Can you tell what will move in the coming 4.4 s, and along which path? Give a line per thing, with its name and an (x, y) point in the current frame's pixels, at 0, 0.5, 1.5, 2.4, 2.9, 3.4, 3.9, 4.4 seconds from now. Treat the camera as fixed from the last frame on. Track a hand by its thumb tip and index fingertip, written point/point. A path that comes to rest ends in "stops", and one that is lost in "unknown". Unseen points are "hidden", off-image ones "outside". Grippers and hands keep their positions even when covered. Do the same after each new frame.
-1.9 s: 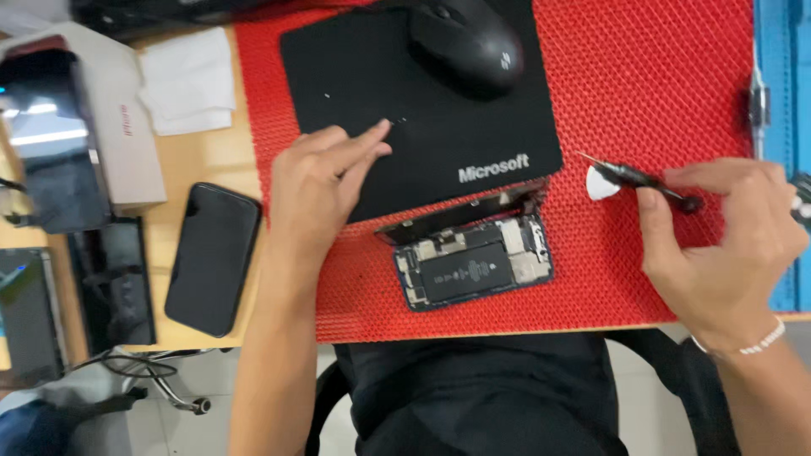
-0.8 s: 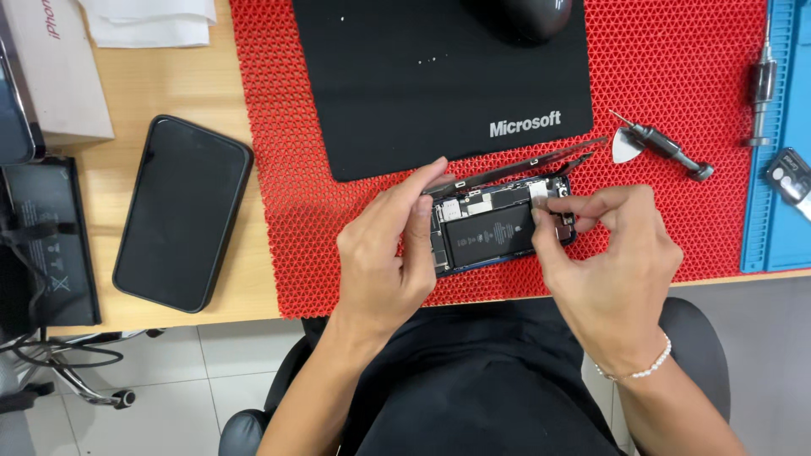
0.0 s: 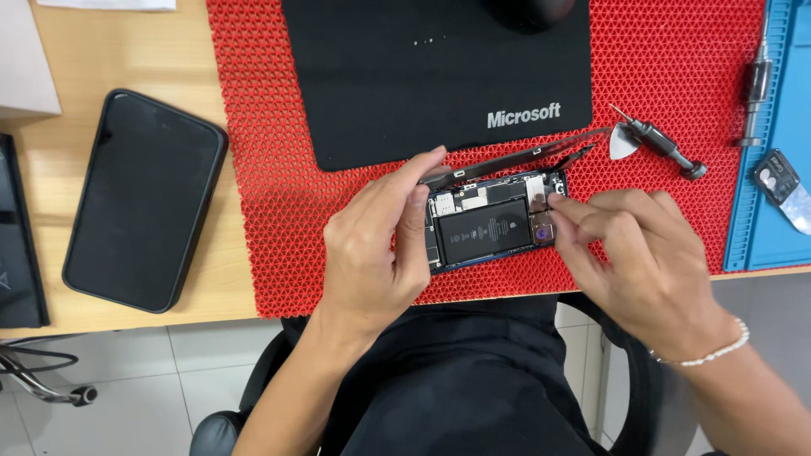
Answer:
left hand: (419, 191)/(436, 154) (416, 190)/(432, 154) (416, 189)/(438, 167) (411, 187)/(419, 177) (412, 186)/(415, 180) (417, 182)/(428, 174) stops
right hand: (557, 211)/(592, 241) (545, 219)/(565, 227) (544, 221)/(581, 257) (578, 279)/(543, 216) (596, 261)/(591, 259) (542, 204)/(576, 229) (542, 232)/(574, 243) (544, 228)/(588, 259)

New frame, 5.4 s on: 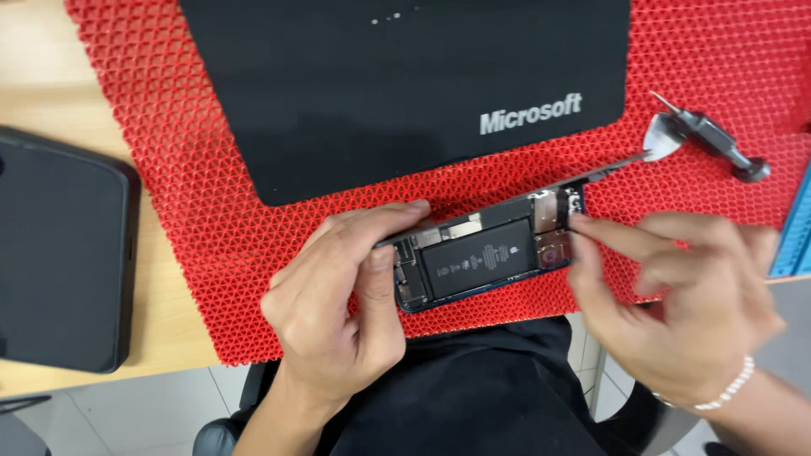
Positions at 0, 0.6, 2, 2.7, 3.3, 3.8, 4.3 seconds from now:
opened iPhone with hinged screen: (487, 247) (489, 252) (496, 257) (512, 257) (513, 269) (516, 274) (496, 283)
dark precision screwdriver: (712, 137) (712, 137) (712, 137) (712, 137) (745, 142) outside hidden
rectangular silver cover plate: (545, 213) (551, 212) (704, 174) (510, 68) stops
left hand: (382, 245)/(409, 221) (385, 245)/(414, 217) (383, 250)/(417, 223) (383, 253)/(422, 221) (386, 262)/(414, 222) (391, 263)/(418, 222) (379, 265)/(414, 228)
right hand: (590, 226)/(643, 301) (548, 212)/(626, 258) (706, 161)/(757, 175) (767, 94)/(783, 93) (767, 165)/(807, 171) (778, 137)/outside unknown

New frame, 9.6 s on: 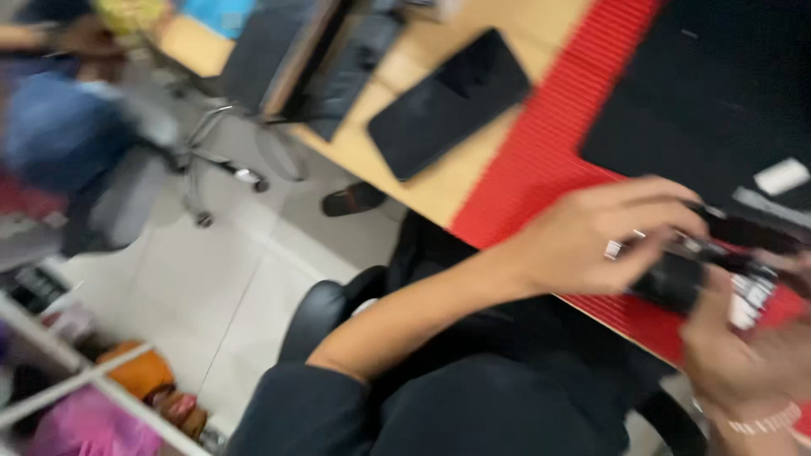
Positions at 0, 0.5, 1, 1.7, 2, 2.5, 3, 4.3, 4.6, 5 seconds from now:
opened iPhone with hinged screen: (697, 263) (693, 269) (687, 274) (688, 269) (690, 267) (691, 264) (695, 264) (678, 268) (689, 268) (695, 265)
dark precision screwdriver: hidden (805, 271) outside (751, 286) (751, 282) (747, 267) (754, 263) (744, 271) (809, 297) outside
left hand: (669, 230)/(698, 233) (694, 235)/(716, 231) (704, 257)/(707, 243) (705, 235)/(700, 236) (706, 227)/(698, 228) (712, 223)/(695, 228) (718, 230)/(699, 227) (693, 238)/(703, 225) (695, 237)/(709, 227) (698, 217)/(705, 216)
right hand: (719, 269)/(776, 261) (781, 272)/outside (794, 283)/outside (721, 288)/outside (721, 283)/outside (719, 274)/(809, 289) (693, 273)/outside (721, 271)/outside (793, 295)/outside outside

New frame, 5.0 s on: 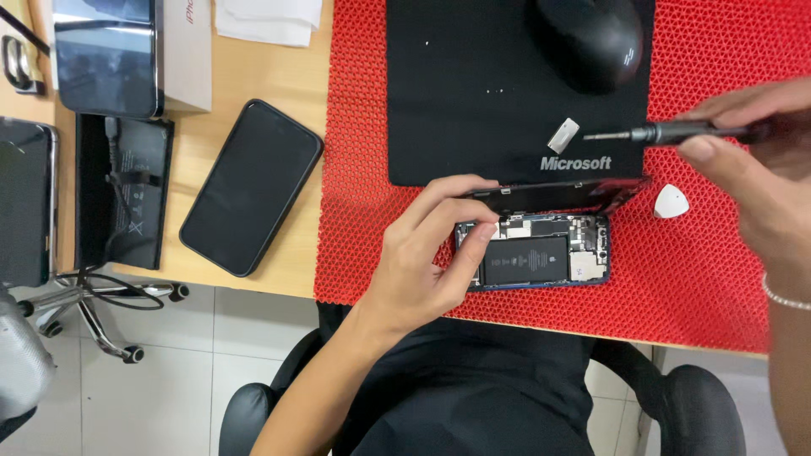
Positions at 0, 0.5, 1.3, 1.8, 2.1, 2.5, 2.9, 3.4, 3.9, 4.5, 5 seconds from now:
dark precision screwdriver: (678, 132) (591, 98) (584, 113) (584, 112) (583, 109) (587, 111) (584, 113) (603, 106) (724, 86) (745, 89) (745, 89)
tiny silver screw: (585, 137) (515, 112) (512, 118) (504, 118) (500, 118) stops
left hand: (484, 223)/(492, 218) (455, 203)/(464, 193) (500, 121)/(498, 116) (486, 127)/(495, 117) (491, 114)/(494, 113) (485, 113)/(491, 113) (470, 129)/(509, 117) (470, 136)/(503, 128) (466, 109)/(459, 107) (461, 220)/(476, 184) (463, 224)/(478, 196)
right hand: (680, 143)/(720, 117) (593, 114)/(623, 99) (585, 127)/(603, 105) (585, 125)/(606, 111) (583, 122)/(603, 109) (585, 125)/(603, 110) (581, 131)/(599, 114) (603, 121)/(624, 113) (711, 89)/(732, 85) (543, 251)/(536, 251) (544, 242)/(521, 237)

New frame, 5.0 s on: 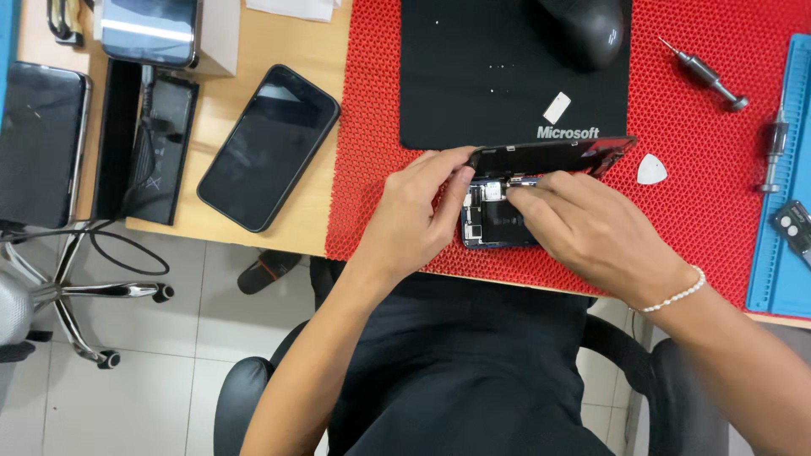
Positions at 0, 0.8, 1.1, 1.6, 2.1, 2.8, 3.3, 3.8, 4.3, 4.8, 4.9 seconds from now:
small metal bracket with black patches: (518, 190) (518, 187) (560, 156) (630, 104) (579, 113) stops
triangular silver pry pick: (651, 170) (651, 170) (651, 170) (651, 170) (651, 170) (651, 170) (656, 169) (659, 168) (650, 192) (592, 190) (593, 188)
left hand: (468, 174)/(481, 152) (470, 172)/(479, 153) (470, 177)/(476, 156) (484, 175)/(493, 160) (489, 175)/(502, 173) (481, 172)/(497, 164) stops
right hand: (538, 197)/(518, 192) (523, 204)/(529, 203) (622, 140)/(629, 145) (652, 93)/(678, 91) (672, 140)/(664, 102) (690, 184)/(686, 162) (652, 188)/(668, 169) (651, 187)/(667, 164) (647, 205)/(664, 204) (590, 206)/(591, 207) (600, 204)/(591, 206)

